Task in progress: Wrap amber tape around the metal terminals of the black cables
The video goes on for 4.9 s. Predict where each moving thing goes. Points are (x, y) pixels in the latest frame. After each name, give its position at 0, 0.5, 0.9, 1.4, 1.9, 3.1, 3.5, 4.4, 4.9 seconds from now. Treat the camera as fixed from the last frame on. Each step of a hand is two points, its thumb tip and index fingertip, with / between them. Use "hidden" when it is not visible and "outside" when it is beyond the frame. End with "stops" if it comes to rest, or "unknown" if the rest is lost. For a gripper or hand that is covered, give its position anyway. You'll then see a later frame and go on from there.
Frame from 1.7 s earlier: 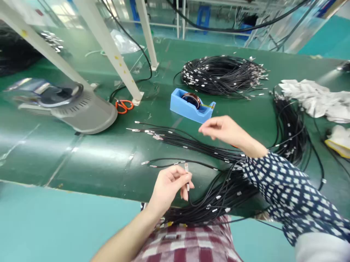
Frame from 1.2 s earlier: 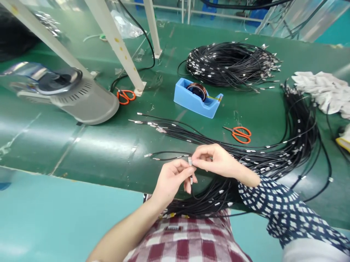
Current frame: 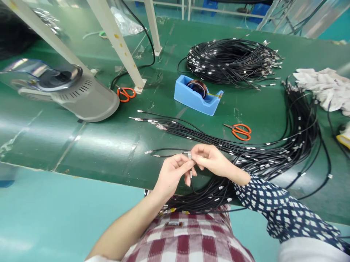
black cable with metal terminal: (191, 182) (191, 181) (193, 183) (192, 182) (193, 185) (196, 184) (198, 185) (192, 184) (198, 183)
piece of amber tape: hidden hidden hidden hidden hidden (221, 96) (225, 101) (198, 160) (206, 162)
left hand: (195, 160)/(192, 167) (192, 160)/(191, 165) (196, 162)/(195, 168) (196, 163)/(191, 170) (197, 163)/(190, 170) (201, 163)/(193, 169) (205, 164)/(195, 170) (199, 164)/(194, 169) (198, 166)/(195, 157)
right hand: (190, 158)/(193, 159) (208, 146)/(209, 152) (197, 159)/(193, 159) (209, 144)/(208, 149) (218, 92)/(219, 97) (223, 98)/(224, 101) (222, 106)/(223, 107) (203, 156)/(199, 162) (206, 163)/(207, 166)

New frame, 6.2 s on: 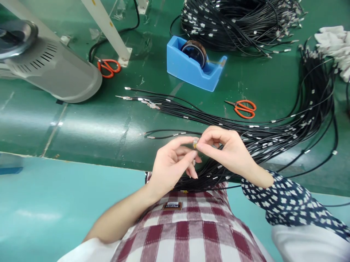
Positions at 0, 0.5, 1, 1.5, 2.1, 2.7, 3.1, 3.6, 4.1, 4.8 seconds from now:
black cable with metal terminal: (194, 164) (191, 164) (192, 166) (193, 166) (192, 163) (194, 163) (194, 164) (192, 167) (193, 169) (186, 181)
piece of amber tape: (195, 146) (194, 144) (194, 145) (193, 145) (190, 142) (190, 141) (191, 143) (192, 148) (192, 146) (184, 163)
left hand: (200, 151)/(198, 142) (191, 142)/(194, 140) (198, 150)/(191, 154) (196, 151)/(194, 155) (194, 147)/(188, 151) (195, 147)/(190, 150) (194, 146)/(193, 150) (197, 153)/(191, 156) (193, 150)/(192, 155) (187, 157)/(188, 164)
right hand: (196, 145)/(201, 150) (195, 144)/(200, 150) (196, 144)/(196, 148) (194, 145)/(197, 148) (194, 142)/(196, 145) (193, 141)/(196, 146) (191, 141)/(195, 145) (193, 150)/(196, 150) (193, 143)/(194, 148) (185, 137)/(181, 136)

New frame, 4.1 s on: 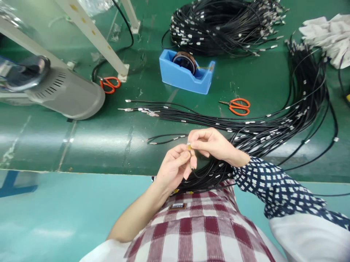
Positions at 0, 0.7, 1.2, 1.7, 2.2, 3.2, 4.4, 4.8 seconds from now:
black cable with metal terminal: (192, 169) (187, 181) hidden hidden hidden hidden hidden hidden
black cable with metal terminal: (167, 142) (167, 142) (167, 142) (186, 150) (180, 142) (187, 143) (185, 143) (191, 149)
piece of amber tape: (189, 148) (184, 165) hidden hidden hidden hidden hidden hidden
left hand: (190, 152)/(191, 156) (186, 159)/(189, 165) (171, 168)/(167, 176) (180, 142)/(186, 147) (185, 142)/(190, 149) (191, 144)/(194, 152) (190, 145)/(193, 153) (193, 151)/(194, 155)
right hand: (190, 144)/(192, 149) (183, 141)/(180, 140) (179, 141)/(180, 142) (195, 150)/(190, 151) (202, 90)/(200, 94) (212, 70)/(215, 71) (215, 73)/(215, 76) (214, 68)/(216, 70)

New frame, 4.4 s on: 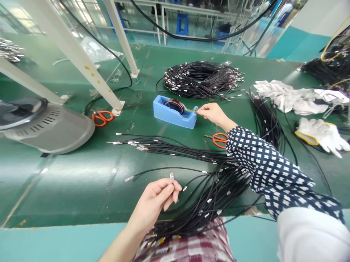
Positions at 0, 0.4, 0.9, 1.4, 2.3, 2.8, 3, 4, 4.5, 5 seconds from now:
black cable with metal terminal: (172, 183) (175, 187) (176, 198) (174, 206) (164, 193) (160, 193) (158, 191) (172, 204) (173, 204) (172, 201)
piece of amber tape: (195, 111) (196, 113) (196, 111) (203, 123) (180, 189) (175, 190) (180, 182) (172, 196) (172, 194) (171, 191)
left hand: (177, 183)/(180, 190) (179, 190)/(181, 192) (178, 199)/(183, 199) (179, 210)/(183, 209) (176, 189)/(174, 192) (174, 188)/(170, 191) (168, 186)/(164, 187) unknown
right hand: (198, 112)/(198, 114) (198, 109)/(199, 109) (197, 110)/(199, 109) (202, 118)/(205, 117) (181, 184)/(182, 193) (176, 190)/(176, 186) (180, 183)/(182, 185) (173, 195)/(177, 197) (172, 198)/(178, 198) (173, 191)/(177, 194)

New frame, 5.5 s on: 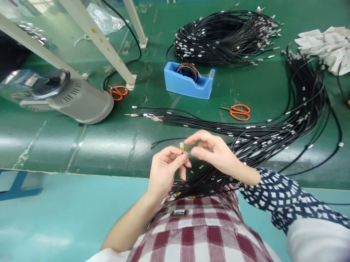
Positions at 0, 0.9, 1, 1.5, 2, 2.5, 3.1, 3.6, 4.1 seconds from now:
black cable with metal terminal: (184, 156) (185, 158) (185, 158) (185, 160) (185, 160) (186, 159) (176, 169) (176, 168) (156, 158)
black cable with metal terminal: (170, 139) (170, 139) (170, 139) (170, 139) (170, 139) (170, 139) (165, 140) (169, 137) (194, 157)
piece of amber tape: (183, 150) (183, 151) (183, 151) (184, 153) (183, 153) (184, 153) (156, 158) stops
left hand: (187, 154)/(182, 157) (187, 155)/(188, 159) (189, 156)/(185, 154) (189, 157)/(187, 159) (186, 156)/(190, 161) (188, 156)/(189, 158) (168, 160)/(172, 166) (159, 154)/(155, 148) (200, 151)/(200, 156)
right hand: (188, 149)/(186, 145) (183, 151)/(188, 152) (181, 151)/(188, 152) (185, 155)/(188, 154) (184, 151)/(185, 153) (179, 148)/(181, 153) (177, 139)/(179, 139) (186, 138)/(183, 136) (203, 143)/(202, 150)

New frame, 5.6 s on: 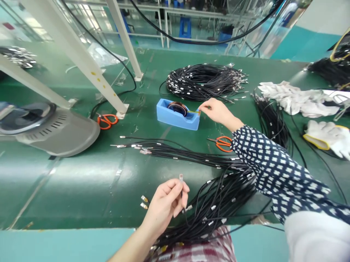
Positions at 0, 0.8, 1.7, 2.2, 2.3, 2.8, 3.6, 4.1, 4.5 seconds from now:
blue tape dispenser: (178, 116) (178, 116) (178, 116) (178, 116) (178, 116) (178, 116) (179, 125) (179, 136) (176, 140)
black cable with metal terminal: (145, 200) (145, 198) (145, 200) (145, 209) (145, 212) (142, 212) hidden hidden hidden
black cable with metal terminal: (182, 191) (180, 190) (182, 193) (184, 204) (185, 208) (176, 209) (180, 144) (182, 157) (179, 160)
piece of amber tape: (146, 200) (145, 198) (146, 200) (146, 210) (146, 213) hidden hidden hidden hidden
left hand: (183, 181)/(187, 191) (183, 180)/(186, 191) (185, 183)/(188, 193) (187, 190)/(191, 197) (188, 193)/(191, 199) (180, 198)/(184, 204) (183, 142)/(187, 146) (185, 155)/(188, 160) (181, 159)/(183, 164)
right hand: (202, 108)/(199, 110) (197, 111)/(199, 113) (201, 116)/(201, 118) unknown

